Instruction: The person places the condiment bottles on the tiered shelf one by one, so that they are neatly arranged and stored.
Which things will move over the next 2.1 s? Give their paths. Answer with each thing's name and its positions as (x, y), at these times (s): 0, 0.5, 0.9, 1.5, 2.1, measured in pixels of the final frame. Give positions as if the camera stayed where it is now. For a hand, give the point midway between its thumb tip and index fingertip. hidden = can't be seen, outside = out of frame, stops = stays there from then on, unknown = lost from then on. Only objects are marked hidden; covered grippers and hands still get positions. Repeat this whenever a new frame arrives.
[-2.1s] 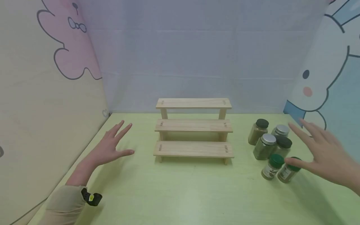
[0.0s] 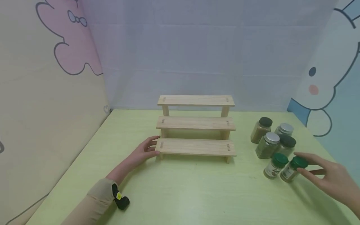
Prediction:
slim green-capped spice bottle: (292, 169) (294, 170) (304, 160) (303, 119) (257, 100)
right hand: (294, 162) (295, 163) (304, 150) (304, 106) (258, 91)

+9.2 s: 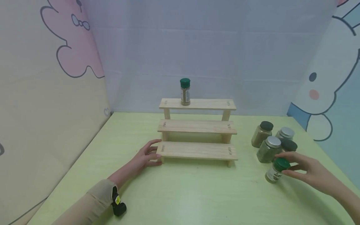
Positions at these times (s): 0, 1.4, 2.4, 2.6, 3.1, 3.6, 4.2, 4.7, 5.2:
green-capped spice bottle with patterned label: (277, 171) (261, 102) (228, 80) (222, 81) (213, 87) (211, 91) stops
right hand: (278, 164) (263, 93) (229, 70) (222, 71) (214, 77) (211, 81) stops

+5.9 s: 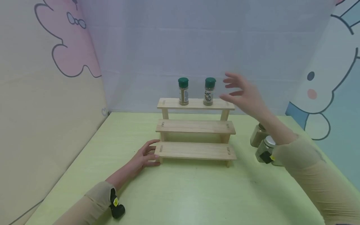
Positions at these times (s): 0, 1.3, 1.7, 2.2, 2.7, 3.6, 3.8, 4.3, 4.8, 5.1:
silver-lidded jar of green herbs: (264, 151) (264, 151) (264, 151) (265, 149) (262, 152) (261, 154) (262, 153) (256, 131) (228, 116) (212, 113)
right hand: (221, 85) (267, 129) (270, 135) (268, 142) (265, 146) (265, 149) (265, 147) (258, 124) (231, 109) (214, 105)

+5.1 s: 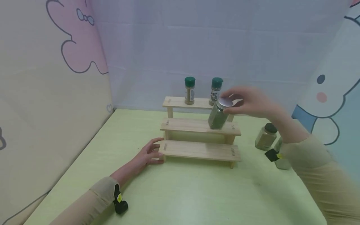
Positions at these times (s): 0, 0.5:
silver-lidded jar of green herbs: (219, 114) (203, 110)
right hand: (221, 106) (203, 102)

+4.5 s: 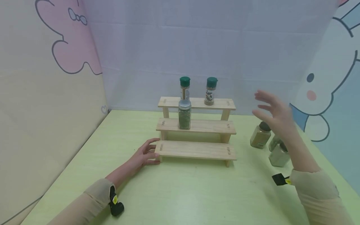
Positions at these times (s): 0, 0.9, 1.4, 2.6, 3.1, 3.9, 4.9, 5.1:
black-lidded jar of pale powder: (280, 156) (280, 156) (280, 156) (281, 152) (278, 154) (273, 137) (238, 120) (231, 118)
right hand: (254, 102) (284, 128) (289, 141) (284, 146) (283, 147) (277, 128) (241, 112) (233, 110)

